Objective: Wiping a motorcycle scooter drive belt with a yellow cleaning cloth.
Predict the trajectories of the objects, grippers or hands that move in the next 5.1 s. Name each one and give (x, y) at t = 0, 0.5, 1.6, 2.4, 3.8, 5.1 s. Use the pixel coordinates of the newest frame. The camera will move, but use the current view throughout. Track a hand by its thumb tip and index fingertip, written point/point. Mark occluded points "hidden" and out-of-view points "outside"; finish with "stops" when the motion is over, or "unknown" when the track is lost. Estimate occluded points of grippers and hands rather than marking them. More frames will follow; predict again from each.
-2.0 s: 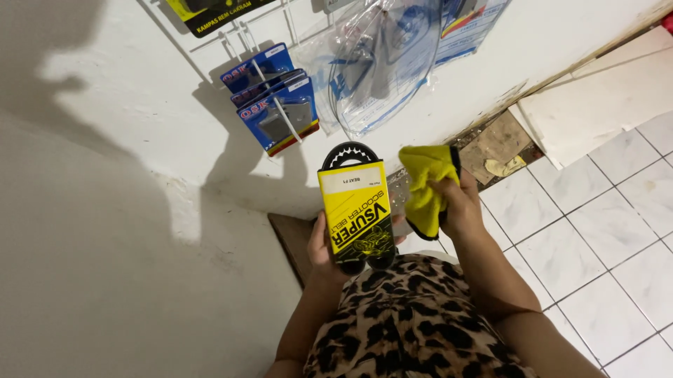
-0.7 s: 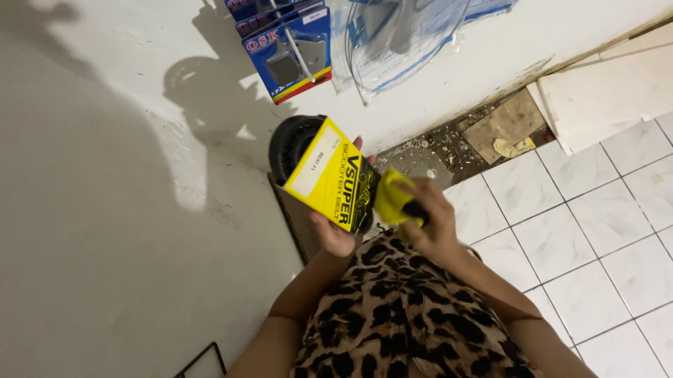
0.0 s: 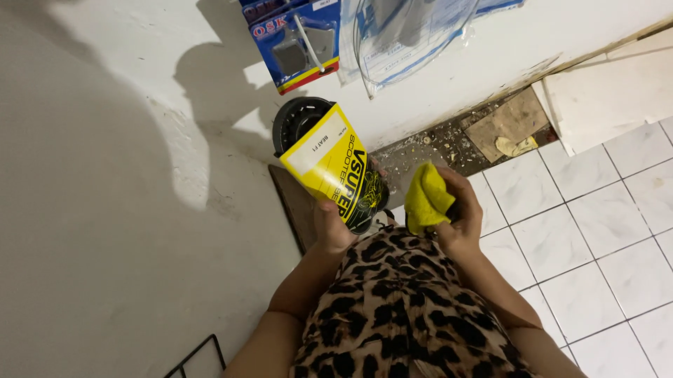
black scooter belt in yellow sleeve: (329, 165) (327, 169) (327, 170) (352, 182) (367, 177) (383, 188)
yellow cleaning cloth with black trim: (428, 197) (391, 231) (424, 182) (408, 184) (395, 195) (428, 159)
left hand: (321, 202)/(356, 154) (324, 222)/(338, 176) (332, 223)/(333, 145) (321, 216)/(334, 170) (339, 208)/(371, 184) (370, 207)/(381, 181)
right hand: (419, 208)/(434, 173) (393, 242)/(388, 211) (421, 190)/(427, 163) (408, 205)/(409, 178) (401, 227)/(401, 189) (419, 174)/(430, 151)

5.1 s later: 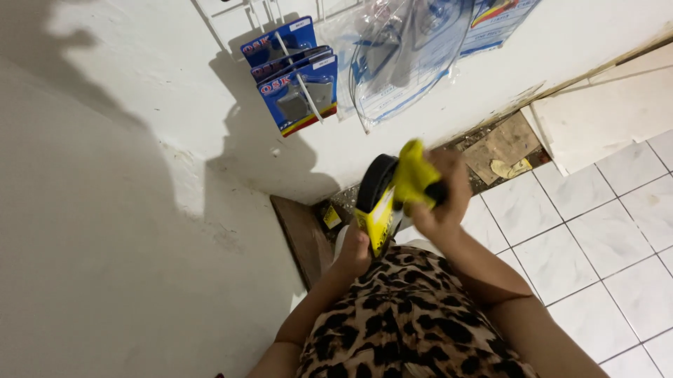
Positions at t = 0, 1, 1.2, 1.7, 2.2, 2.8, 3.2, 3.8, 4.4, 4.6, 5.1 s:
black scooter belt in yellow sleeve: (379, 207) (377, 195) (377, 209) (377, 199) (377, 194) (385, 211) (384, 214) (393, 214) (388, 206) (383, 195) (392, 210)
yellow cleaning cloth with black trim: (416, 176) (373, 237) (406, 195) (391, 221) (378, 238) (427, 178) (414, 193) (460, 172) (452, 211) (429, 232) (457, 199)
left hand: (367, 226)/(376, 200) (379, 230)/(379, 212) (379, 222)/(383, 206) (371, 231)/(384, 208) (364, 213)/(374, 208) (381, 225)/(390, 201) (378, 232)/(389, 198) (361, 231)/(386, 200) (407, 248)/(384, 187) (399, 235)/(377, 181) (406, 252)/(394, 196)
right hand: (409, 191)/(418, 169) (384, 254)/(375, 217) (400, 216)/(407, 186) (394, 243)/(396, 204) (382, 248)/(380, 219) (413, 200)/(428, 168) (415, 226)/(415, 187) (447, 166)/(463, 147) (446, 241)/(455, 195) (436, 256)/(428, 214) (451, 197)/(450, 180)

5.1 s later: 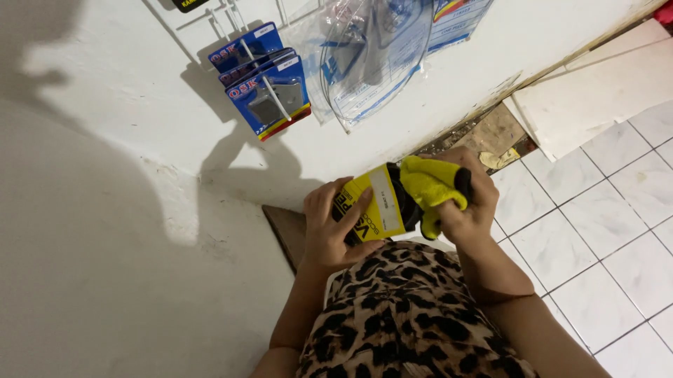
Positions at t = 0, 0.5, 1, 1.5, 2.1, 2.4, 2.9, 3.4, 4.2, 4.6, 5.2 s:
black scooter belt in yellow sleeve: (372, 205) (382, 222) (367, 201) (359, 190) (382, 227) (386, 232) (374, 209) (379, 210) (372, 212) (377, 216) (389, 218)
yellow cleaning cloth with black trim: (433, 189) (431, 183) (425, 187) (407, 211) (433, 184) (430, 185) (417, 189) (421, 187) (429, 175) (397, 185) (431, 178)
left hand: (389, 246)/(373, 191) (392, 265)/(385, 207) (386, 236)/(365, 186) (380, 223)/(355, 179) (387, 274)/(388, 212) (368, 271)/(386, 216) (368, 229)/(374, 194) (373, 235)/(376, 192) (359, 226)/(381, 203) (378, 221)/(382, 195) (376, 232)/(390, 199)
right hand: (427, 187)/(426, 170) (427, 179)/(421, 180) (418, 201)/(427, 170) (406, 237)/(410, 196) (435, 188)/(426, 176) (423, 190)/(420, 176) (417, 216)/(412, 173) (418, 192)/(417, 168) (428, 171)/(431, 157) (393, 203)/(396, 165) (429, 170)/(423, 161)

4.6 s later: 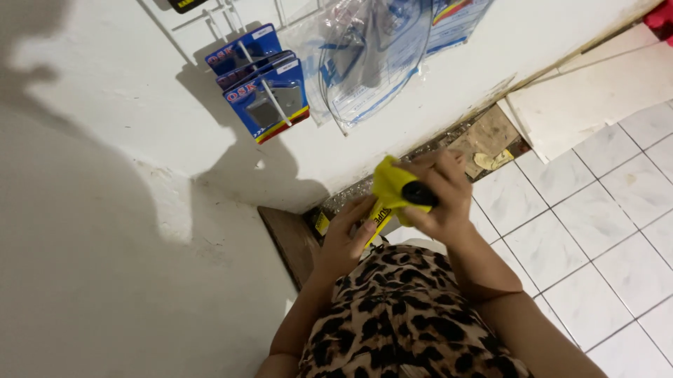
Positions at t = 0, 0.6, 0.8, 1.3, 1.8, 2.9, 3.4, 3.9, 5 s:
black scooter belt in yellow sleeve: (376, 217) (388, 219) (384, 232) (371, 208) (378, 207) (356, 188) (360, 193) (379, 207) (399, 224)
yellow cleaning cloth with black trim: (397, 187) (430, 179) (391, 191) (427, 181) (430, 181) (408, 205) (412, 213) (443, 187) (449, 173)
left hand: (378, 222)/(381, 196) (375, 233)/(389, 200) (363, 244)/(389, 212) (353, 220)/(374, 199) (369, 219)/(378, 188) (379, 219)/(349, 177) (384, 220)/(340, 178) (397, 241)/(371, 193) (399, 266)/(395, 205)
right hand: (393, 204)/(396, 167) (429, 171)/(422, 162) (390, 188)/(387, 171) (424, 179)/(419, 165) (434, 190)/(424, 158) (409, 223)/(399, 189) (413, 231)/(410, 193) (434, 189)/(434, 167) (445, 180)/(447, 162)

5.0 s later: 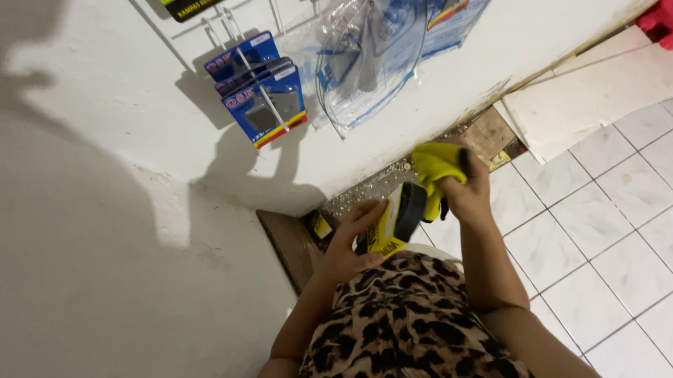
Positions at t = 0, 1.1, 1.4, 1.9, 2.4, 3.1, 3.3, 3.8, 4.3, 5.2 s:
black scooter belt in yellow sleeve: (390, 224) (378, 204) (381, 204) (398, 172) (395, 152) (385, 153) (381, 185) (354, 188) (333, 197) (324, 190)
yellow cleaning cloth with black trim: (439, 171) (421, 175) (409, 172) (417, 168) (419, 170) (397, 171) (408, 138) (358, 203) (359, 186) (327, 220)
left hand: (391, 266)/(386, 205) (375, 222)/(372, 189) (371, 210)/(381, 188) (391, 185)/(386, 159) (386, 184)/(387, 159) (373, 166)/(367, 176) (363, 187)/(358, 186) (354, 232)/(336, 198) (329, 230)/(328, 212) (294, 210)/(317, 207)
right hand: (435, 179)/(436, 160) (416, 181)/(418, 153) (402, 178)/(407, 149) (416, 186)/(419, 150) (420, 175)/(417, 154) (408, 182)/(402, 153) (413, 166)/(409, 131) (367, 222)/(351, 186) (366, 197)/(362, 160) (335, 237)/(327, 201)

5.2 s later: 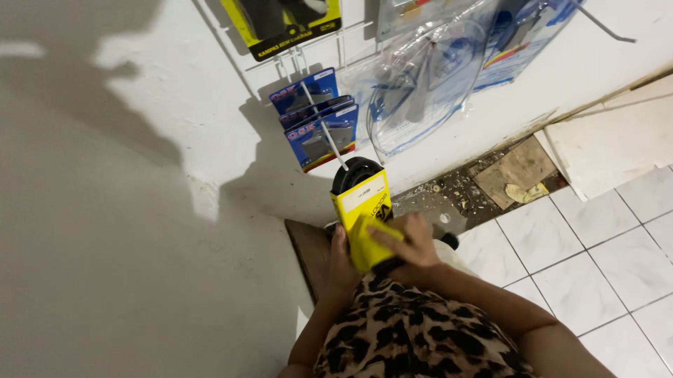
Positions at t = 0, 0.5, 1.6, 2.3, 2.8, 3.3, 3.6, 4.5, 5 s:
black scooter belt in yellow sleeve: (364, 213) (363, 211) (381, 222) (381, 231) (385, 219) (378, 227) (379, 226) (366, 223) (364, 210)
yellow cleaning cloth with black trim: (372, 244) (377, 220) (407, 214) (403, 201) (379, 232) (419, 326) (407, 333) outside (365, 232)
left hand: (336, 230)/(356, 228) (340, 234)/(358, 232) (353, 237)/(366, 245) (356, 242)/(374, 236) (360, 239)/(368, 237) (353, 239)/(372, 229) (347, 236)/(371, 226) (338, 236)/(359, 220) (359, 246)/(348, 230)
right hand: (378, 260)/(374, 227) (381, 240)/(383, 204) (410, 233)/(410, 196) (399, 229)/(404, 184) (392, 257)/(378, 213) outside outside (478, 367)/(467, 353) (377, 261)/(366, 222)

